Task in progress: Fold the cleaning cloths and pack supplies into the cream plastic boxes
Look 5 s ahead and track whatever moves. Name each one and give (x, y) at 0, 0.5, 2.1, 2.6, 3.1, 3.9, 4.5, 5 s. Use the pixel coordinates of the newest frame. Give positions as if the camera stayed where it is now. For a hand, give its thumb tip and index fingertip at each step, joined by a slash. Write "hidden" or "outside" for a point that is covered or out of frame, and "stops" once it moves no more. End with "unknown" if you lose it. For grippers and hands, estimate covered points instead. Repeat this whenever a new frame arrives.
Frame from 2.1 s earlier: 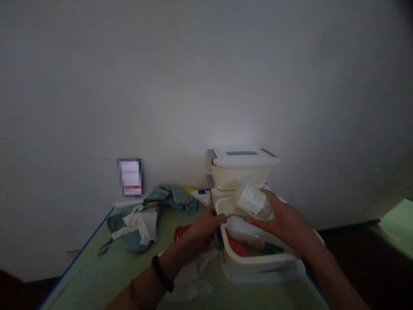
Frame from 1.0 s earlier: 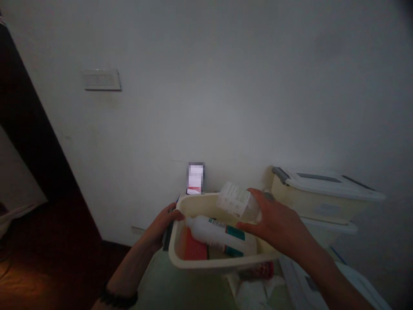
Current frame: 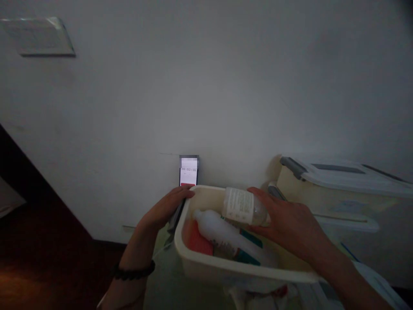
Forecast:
open cream plastic box: (239, 243) (239, 245) (242, 261) (231, 242) (216, 264) (215, 272) (223, 284) (223, 268)
clear pump bottle: (245, 208) (224, 234) (223, 272) (215, 255) (199, 270) (196, 285) (199, 286) (203, 282)
white bottle with teal label: (232, 239) hidden (232, 236) (240, 242) (235, 257) (226, 264) (219, 255) (219, 246)
left hand: (193, 193)/(200, 190) (198, 196)/(204, 192) (206, 201)/(207, 203) (198, 200)/(200, 206) (199, 214)/(203, 213) (197, 218)/(194, 222) (195, 216)/(191, 220) (195, 215)/(191, 219)
right hand: (251, 222)/(248, 193) (229, 270)/(228, 209) (261, 271)/(245, 255) (310, 232)/(295, 217) (269, 283)/(256, 251) (271, 266)/(257, 249) (228, 296)/(223, 262) (228, 273)/(225, 240)

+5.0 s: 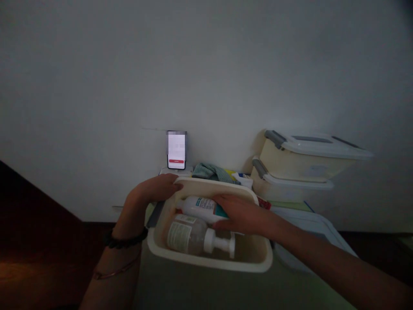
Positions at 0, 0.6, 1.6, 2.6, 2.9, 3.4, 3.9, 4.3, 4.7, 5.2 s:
open cream plastic box: (210, 226) (210, 224) (208, 225) (208, 231) (202, 224) (204, 218) (266, 201) (351, 230) (332, 233) (328, 232)
clear pump bottle: (192, 237) (195, 237) (194, 237) (191, 237) (190, 237) (191, 231) (244, 211) (321, 241) (306, 240) (307, 241)
white bottle with teal label: (206, 209) (205, 211) (208, 210) (211, 213) (212, 213) (214, 212) (269, 198) (339, 220) (323, 224) (320, 223)
left hand: (184, 186)/(180, 190) (184, 185)/(181, 187) (191, 182)/(189, 187) (190, 185)/(190, 185) (191, 182)/(192, 181) (180, 187)/(181, 185) (229, 161)/(230, 163) (287, 193)/(285, 193) (286, 197)/(283, 196) (277, 201)/(269, 197)
right hand: (214, 228)/(212, 204) (217, 228)/(207, 201) (219, 241)/(213, 237) unknown

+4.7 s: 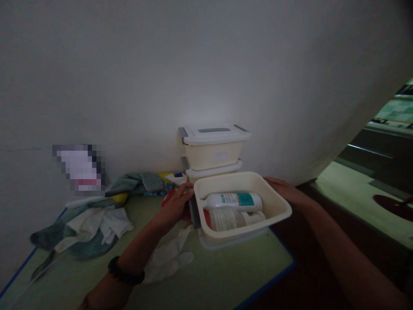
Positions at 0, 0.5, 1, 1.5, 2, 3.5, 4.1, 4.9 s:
white spray trigger head with tube: hidden hidden hidden hidden (119, 225) (147, 212) (130, 234) (137, 228)
green cleaning cloth: (81, 239) (81, 239) (81, 239) (87, 253) (84, 239) (68, 235) stops
crumpled white glove: (87, 224) (87, 224) (87, 224) (87, 224) (87, 224) (96, 228) (99, 227) (117, 216)
left hand: (195, 191)/(197, 189) (184, 197)/(185, 194) (74, 220)/(70, 211) (77, 230)/(93, 225) (99, 257)/(94, 260) (72, 236)/(83, 242) (62, 221)/(83, 219) (112, 228)/(124, 221)
right hand: (262, 181)/(255, 182) (249, 180)/(245, 175) (152, 221)/(144, 210) (141, 243)/(141, 227) (137, 247)/(137, 229) (144, 218)/(149, 202) (117, 240)/(120, 240) (136, 231)/(139, 221)

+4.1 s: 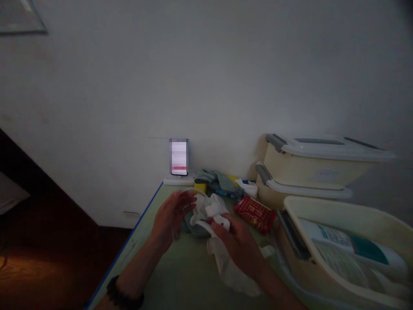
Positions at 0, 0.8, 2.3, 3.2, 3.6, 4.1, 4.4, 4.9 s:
white spray trigger head with tube: (218, 223) (212, 219) (228, 235) (234, 233) (232, 241) (226, 244) (221, 241) (229, 237)
white rubber glove: (231, 271) (231, 271) (226, 221) (234, 222) stops
left hand: (180, 192)/(188, 195) (198, 210)/(202, 208) (208, 230)/(208, 223) (205, 222)/(209, 232) (198, 212)/(197, 221) (197, 211)/(195, 216) (196, 209)/(192, 210) (205, 212)/(209, 213)
right hand: (213, 224)/(210, 224) (215, 222)/(215, 212) (232, 240)/(225, 233) (219, 234)/(222, 227) (225, 227)/(221, 227) (227, 255)/(215, 239) (224, 251)/(213, 233) (224, 242)/(221, 225)

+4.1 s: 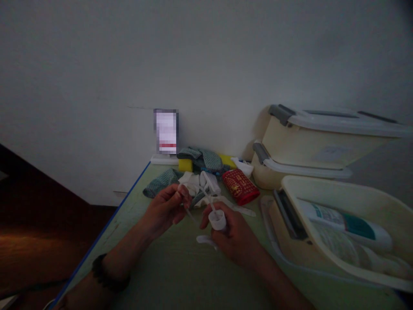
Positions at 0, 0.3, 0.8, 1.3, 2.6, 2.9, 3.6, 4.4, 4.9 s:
white spray trigger head with tube: (216, 225) (210, 222) (219, 218) (221, 214) (211, 220) (209, 225) (213, 227) (214, 225) (216, 221)
left hand: (183, 193)/(182, 197) (182, 190)/(178, 191) (193, 193)/(198, 194) (199, 204)/(202, 206) (203, 214)/(205, 217) (205, 211)/(205, 215) (195, 193)/(196, 195) (197, 209)/(196, 212) (206, 223)/(205, 223)
right hand: (216, 236)/(204, 221) (213, 231)/(202, 214) (214, 223)/(211, 206) (216, 219)/(212, 203) (207, 225)/(203, 209) (204, 223)/(202, 212) (220, 207)/(207, 207) (219, 202)/(207, 210) (221, 200)/(212, 206)

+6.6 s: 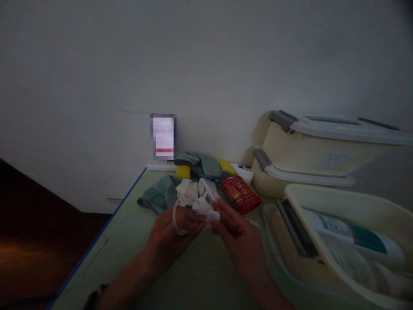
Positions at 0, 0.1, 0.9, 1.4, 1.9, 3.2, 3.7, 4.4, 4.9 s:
white spray trigger head with tube: (206, 211) (207, 211) (205, 216) (206, 211) (203, 213) (211, 225) (216, 222) (211, 221) (205, 231)
left hand: (204, 225)/(198, 233) (203, 225)/(198, 233) (195, 209)/(189, 195) (202, 223)/(200, 226) (200, 226)/(194, 242) (203, 229)/(202, 239) (197, 210)/(192, 228) (200, 214)/(200, 207) (198, 213)/(203, 207)
right hand: (213, 220)/(215, 202) (213, 221)/(216, 202) (207, 226)/(208, 214) (210, 226)/(216, 222) (207, 231)/(212, 221) (215, 217)/(212, 222) (225, 207)/(219, 225) (221, 212)/(216, 219) (213, 215)/(207, 226)

